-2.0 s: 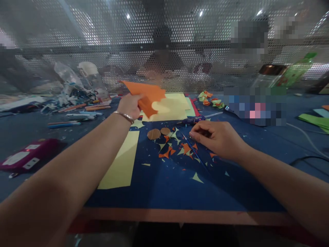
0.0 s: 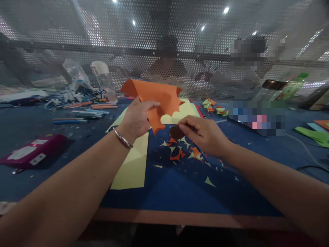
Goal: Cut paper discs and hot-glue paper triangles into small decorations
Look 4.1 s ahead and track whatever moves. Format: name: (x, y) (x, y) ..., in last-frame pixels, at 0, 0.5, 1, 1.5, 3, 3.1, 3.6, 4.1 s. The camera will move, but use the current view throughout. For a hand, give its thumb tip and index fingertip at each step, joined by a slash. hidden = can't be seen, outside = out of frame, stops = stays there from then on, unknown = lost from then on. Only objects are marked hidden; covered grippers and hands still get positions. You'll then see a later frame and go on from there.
orange paper sheet: (172, 114) (177, 114) (179, 115) (177, 113) (172, 115) stops
large wooden disc template: (176, 132) (196, 126) (196, 124) (194, 126) (192, 125) (192, 125) (187, 123) (187, 123)
right hand: (180, 126)/(178, 130) (201, 118)/(198, 124) (202, 117)/(200, 124) (200, 118)/(200, 125) (191, 133)/(194, 119) (191, 133)/(195, 120) (200, 124)/(199, 122) (206, 124)/(203, 116)

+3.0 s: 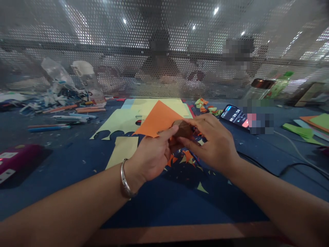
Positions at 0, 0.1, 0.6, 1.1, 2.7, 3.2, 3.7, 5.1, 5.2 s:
orange paper sheet: (159, 119) (159, 119) (159, 120) (159, 119) (133, 107) (138, 113) (149, 105) (158, 109) (157, 108)
large wooden disc template: (182, 129) (182, 129) (177, 127) (177, 126) (147, 114) (151, 119) (166, 114) (178, 122) (179, 122)
dark thread snips: hidden hidden hidden hidden (206, 150) (206, 145) (199, 136) (196, 128) (196, 126)
left hand: (180, 125)/(183, 123) (178, 125)/(184, 123) (179, 126)/(180, 126) (181, 126)/(179, 123) (148, 112)/(141, 115) (154, 117)/(143, 120) (170, 115)/(165, 116) (178, 122)/(181, 122) (179, 123)/(181, 122)
right hand: (180, 138)/(184, 122) (180, 138)/(184, 123) (189, 128)/(188, 126) (195, 128)/(192, 119) (204, 146)/(211, 147) (206, 148)/(211, 151) (196, 130)/(199, 139) (195, 121)/(203, 137) (195, 121)/(203, 137)

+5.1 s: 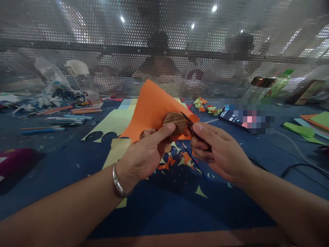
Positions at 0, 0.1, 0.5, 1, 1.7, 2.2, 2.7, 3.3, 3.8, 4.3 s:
orange paper sheet: (153, 110) (153, 110) (155, 109) (157, 107) (160, 103) (163, 103) (164, 104) (170, 100) (172, 100) (195, 100)
right hand: (192, 123)/(201, 140) (193, 122)/(202, 140) (195, 122)/(202, 139) (192, 123)/(195, 138) (193, 125)/(195, 138) (193, 126)/(196, 139) (193, 127)/(193, 139) (192, 127)/(196, 139) (193, 126)/(194, 139) (194, 125)/(193, 139)

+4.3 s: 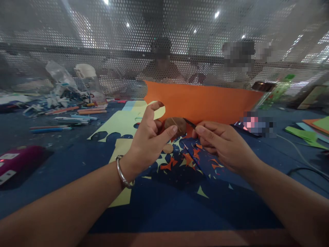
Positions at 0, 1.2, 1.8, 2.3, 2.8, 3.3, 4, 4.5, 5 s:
orange paper sheet: (198, 103) (203, 108) (201, 109) (200, 110) (202, 111) (205, 114) (207, 116) (210, 117) (211, 123)
large wooden disc template: (175, 127) (177, 128) (178, 130) (179, 131) (179, 132) stops
left hand: (180, 126)/(165, 107) (179, 127)/(169, 106) (181, 129)/(171, 115) (183, 131)/(172, 116) (183, 132)/(172, 120) (184, 131)/(172, 129) (185, 132)/(179, 130) (185, 132)/(180, 132) (185, 135)/(183, 133)

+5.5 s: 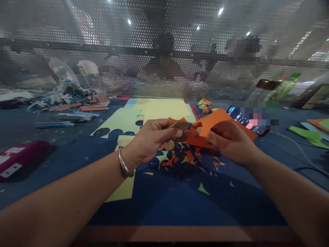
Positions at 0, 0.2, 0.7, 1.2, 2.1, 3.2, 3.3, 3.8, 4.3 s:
orange paper sheet: (213, 122) (213, 122) (212, 123) (190, 118) (196, 141) stops
large wooden disc template: (180, 131) (179, 132) (178, 134) (172, 127) (180, 134) (180, 128) stops
dark thread snips: (193, 128) (193, 128) (192, 129) (181, 119) (189, 122) (193, 125) stops
left hand: (187, 133)/(187, 131) (187, 134)/(188, 130) (184, 137)/(183, 137) (178, 130)/(177, 130) (189, 139)/(179, 128) (184, 127)/(179, 125) (184, 127)/(179, 124) (184, 126)/(179, 126) (185, 127)/(180, 127)
right hand: (198, 131)/(198, 141) (196, 132)/(200, 142) (192, 132)/(197, 143) (182, 120)/(187, 131) (181, 134)/(186, 135) (192, 123)/(196, 137) (193, 123)/(197, 137) (193, 122)/(197, 139) (195, 124)/(200, 139)

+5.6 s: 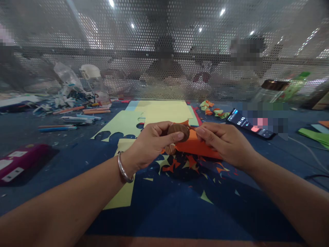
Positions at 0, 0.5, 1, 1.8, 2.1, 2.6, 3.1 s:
large wooden disc template: (178, 133) (179, 134) (179, 135) (181, 137) (181, 138) (181, 142) (186, 155)
dark thread snips: (194, 128) (194, 129) (194, 129) (194, 132) (193, 133) (193, 134) (198, 122)
left hand: (187, 135)/(184, 136) (188, 135)/(184, 139) (188, 138)/(184, 140) (189, 142)/(186, 143) (188, 143)/(186, 144) (189, 146)/(179, 150) (193, 156)/(177, 166)
right hand: (197, 129)/(205, 145) (196, 129)/(206, 144) (195, 130)/(205, 145) (195, 133)/(200, 146) (194, 134)/(201, 147) (194, 135)/(201, 147) (202, 123)/(207, 137)

